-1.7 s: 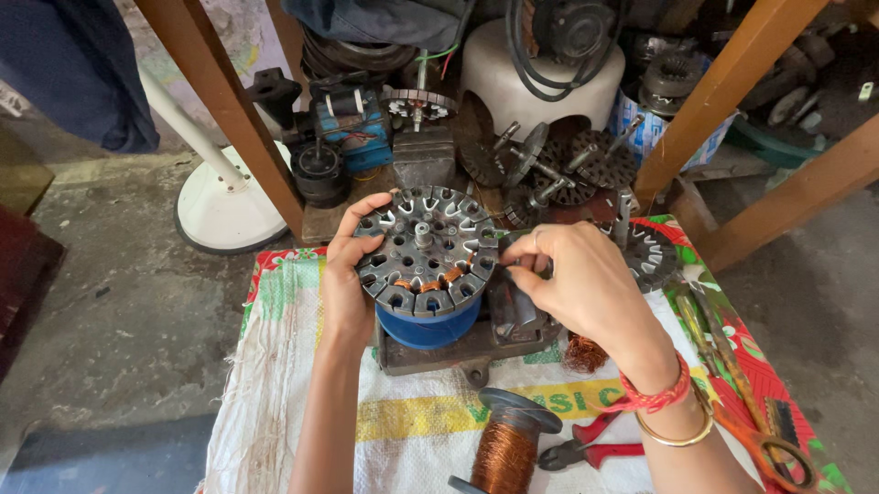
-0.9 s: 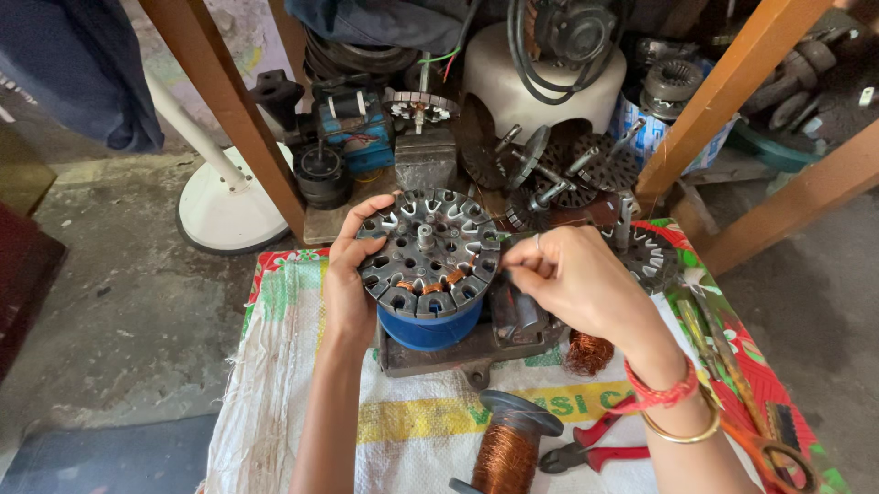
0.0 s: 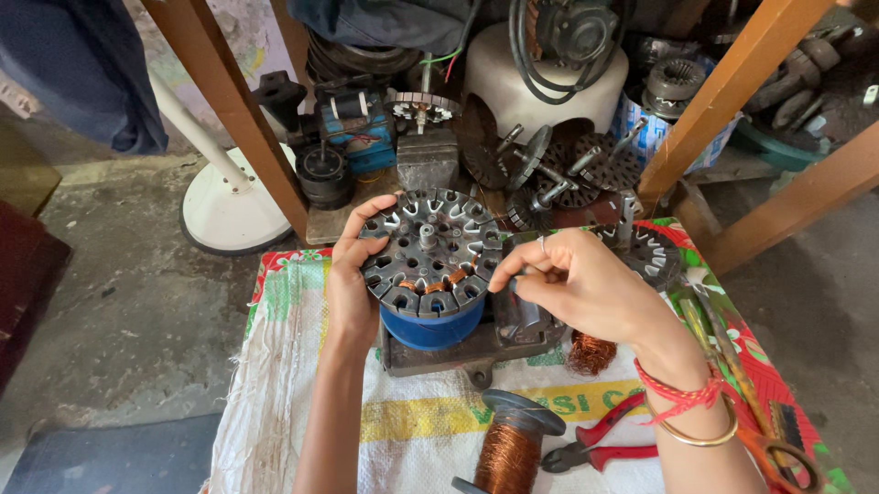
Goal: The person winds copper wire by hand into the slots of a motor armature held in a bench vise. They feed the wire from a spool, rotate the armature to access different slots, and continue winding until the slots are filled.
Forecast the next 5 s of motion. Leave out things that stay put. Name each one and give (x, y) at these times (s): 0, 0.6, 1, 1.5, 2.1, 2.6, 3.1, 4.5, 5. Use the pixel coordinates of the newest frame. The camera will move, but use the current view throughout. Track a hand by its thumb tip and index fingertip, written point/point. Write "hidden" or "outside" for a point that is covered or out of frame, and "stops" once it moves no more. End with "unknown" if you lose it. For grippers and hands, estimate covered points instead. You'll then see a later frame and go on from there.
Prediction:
thin copper wire strand: (489, 281) (522, 259) (529, 258) (499, 267) (491, 286) (503, 248) (513, 235) (505, 233) (503, 256)
right hand: (519, 289)/(496, 293) (550, 267)/(548, 262) (560, 271)/(558, 258) (502, 285)/(501, 262) (516, 299)/(504, 291) (531, 248)/(527, 242) (542, 236)/(543, 229) (526, 269)/(523, 209) (509, 271)/(501, 224)

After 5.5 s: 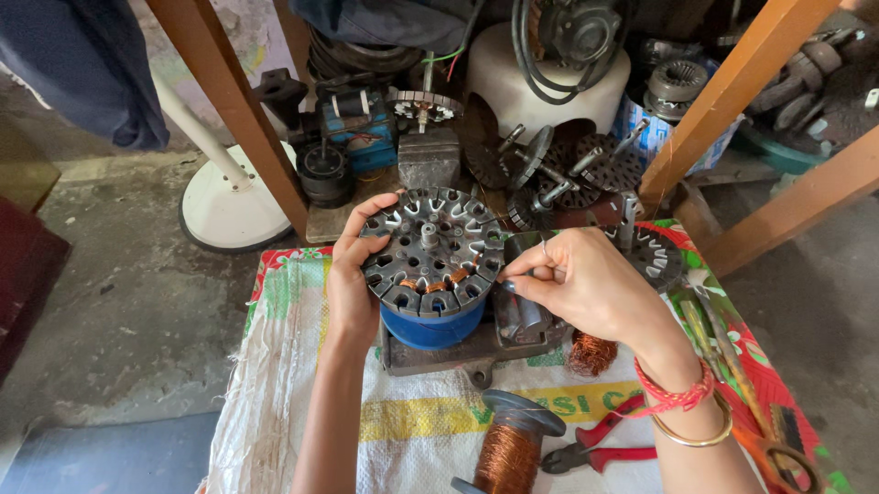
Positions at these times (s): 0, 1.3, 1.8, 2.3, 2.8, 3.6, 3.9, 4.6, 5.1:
thin copper wire strand: (496, 280) (514, 254) (531, 257) (502, 266) (492, 287) (524, 259) (529, 257) (501, 272) (493, 285)
right hand: (518, 283)/(511, 275) (544, 254)/(535, 248) (561, 265)/(563, 254) (513, 281)/(508, 248) (520, 297)/(504, 287) (558, 263)/(550, 256) (566, 266)/(557, 252) (509, 284)/(508, 266) (514, 297)/(501, 288)

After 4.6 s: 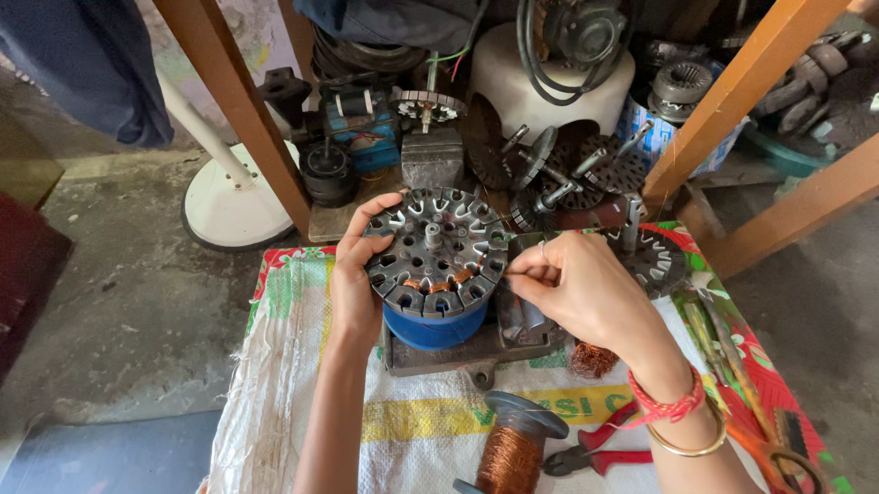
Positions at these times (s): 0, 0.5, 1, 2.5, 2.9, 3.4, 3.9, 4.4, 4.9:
thin copper wire strand: (504, 273) (496, 286) (516, 253) (511, 237) (508, 254) (489, 294) (511, 258) (523, 261) (526, 258)
right hand: (513, 285)/(511, 267) (518, 299)/(504, 289) (553, 257)/(542, 248) (532, 262)/(525, 224) (517, 266)/(512, 256) (527, 307)/(495, 293) (558, 269)/(535, 276) (561, 257)/(548, 268) (573, 260)/(552, 257)

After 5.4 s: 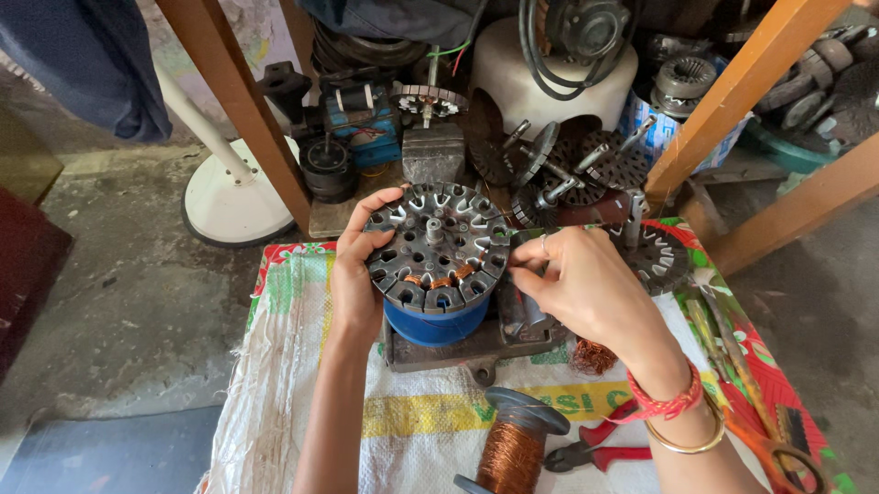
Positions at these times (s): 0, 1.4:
thin copper wire strand: (507, 265) (530, 264)
right hand: (511, 275)/(510, 262) (565, 273)/(558, 262)

